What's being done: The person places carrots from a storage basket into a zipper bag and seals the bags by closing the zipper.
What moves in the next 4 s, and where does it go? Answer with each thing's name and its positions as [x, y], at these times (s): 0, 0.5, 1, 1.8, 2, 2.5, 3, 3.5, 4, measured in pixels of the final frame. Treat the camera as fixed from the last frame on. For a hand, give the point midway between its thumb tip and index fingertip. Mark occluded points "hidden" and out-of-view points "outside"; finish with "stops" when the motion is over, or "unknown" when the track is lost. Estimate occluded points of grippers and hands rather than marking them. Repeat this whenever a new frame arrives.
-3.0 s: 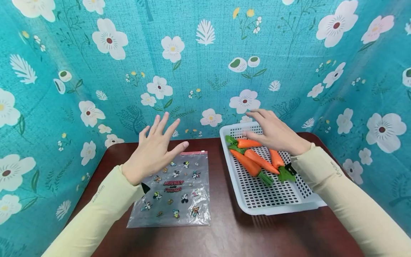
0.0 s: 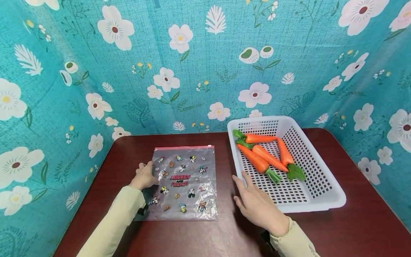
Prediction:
clear cartoon-print zipper bag with red seal: [180, 181] [181, 182] [186, 185] [189, 187] [188, 186] [190, 188] [185, 183] [184, 180] [188, 176]
left hand: [159, 174] [161, 176] [156, 166] [159, 165] [160, 164] [161, 161] [158, 154] [156, 153] [159, 150]

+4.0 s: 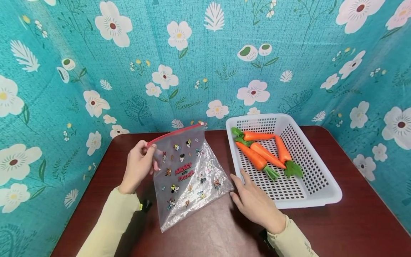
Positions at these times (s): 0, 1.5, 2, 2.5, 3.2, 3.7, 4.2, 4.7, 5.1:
clear cartoon-print zipper bag with red seal: [187, 173] [194, 188] [199, 197] [204, 203] [203, 202] [201, 204] [203, 206] [208, 206] [208, 207]
left hand: [157, 148] [174, 173] [182, 185] [190, 194] [197, 189] [204, 183] [209, 183] [207, 182] [195, 184]
right hand: [235, 184] [218, 177] [211, 165] [211, 162] [210, 163] [204, 171] [202, 174] [201, 176] [205, 177]

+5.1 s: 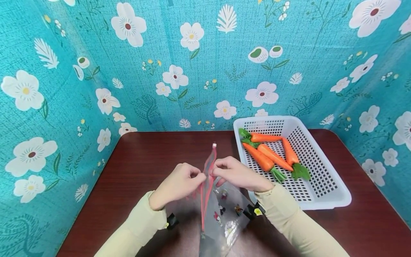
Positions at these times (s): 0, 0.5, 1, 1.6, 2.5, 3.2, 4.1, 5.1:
clear cartoon-print zipper bag with red seal: [217, 206] [217, 204] [214, 197] [215, 193] [224, 193] [217, 188] stops
left hand: [205, 183] [195, 171] [192, 157] [193, 163] [196, 180] [188, 168] [191, 164] [194, 160]
right hand: [214, 176] [227, 177] [230, 169] [230, 163] [239, 164] [241, 159] stops

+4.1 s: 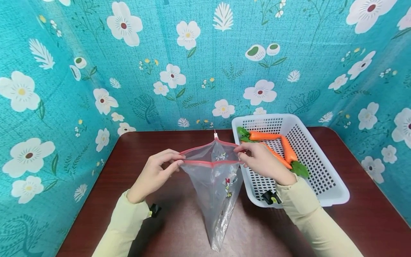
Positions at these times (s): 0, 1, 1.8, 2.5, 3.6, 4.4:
left hand: [188, 163] [192, 159] stops
right hand: [240, 154] [241, 156] [244, 156] [255, 142] [262, 156] [262, 159]

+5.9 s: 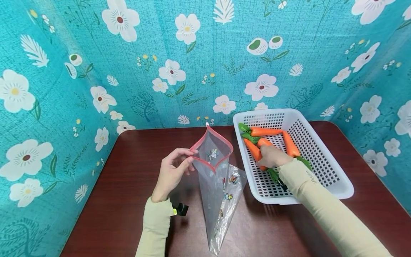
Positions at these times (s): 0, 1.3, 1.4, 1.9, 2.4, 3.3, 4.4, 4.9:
orange carrot with short green stalks: [256, 153] [263, 135] [264, 133] [268, 124] [272, 116] [274, 104] [243, 109] [230, 120]
right hand: [262, 160] [263, 140] [264, 139] [266, 131] [267, 121] [268, 108] [239, 115] [228, 130]

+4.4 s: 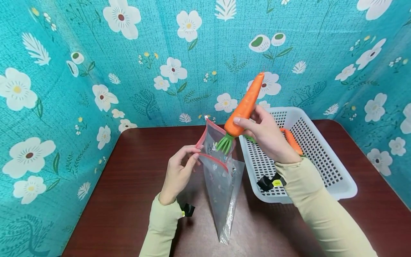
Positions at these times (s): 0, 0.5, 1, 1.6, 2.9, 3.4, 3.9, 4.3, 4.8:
clear cartoon-print zipper bag with red seal: [222, 178] [221, 178] [220, 177] [220, 177] [218, 174] [217, 171] [221, 163] [222, 170] [222, 174]
orange carrot with short green stalks: [245, 107] [231, 119] [225, 128] [224, 133] [219, 166] [219, 168] [220, 163] [220, 169] [217, 173]
left hand: [204, 154] [205, 154] [203, 153] [204, 153] [202, 154] [196, 152] [192, 150] [195, 150] [200, 150]
right hand: [241, 113] [229, 128] [225, 139] [224, 143] [236, 139] [243, 140] [251, 130] [253, 137] [254, 142]

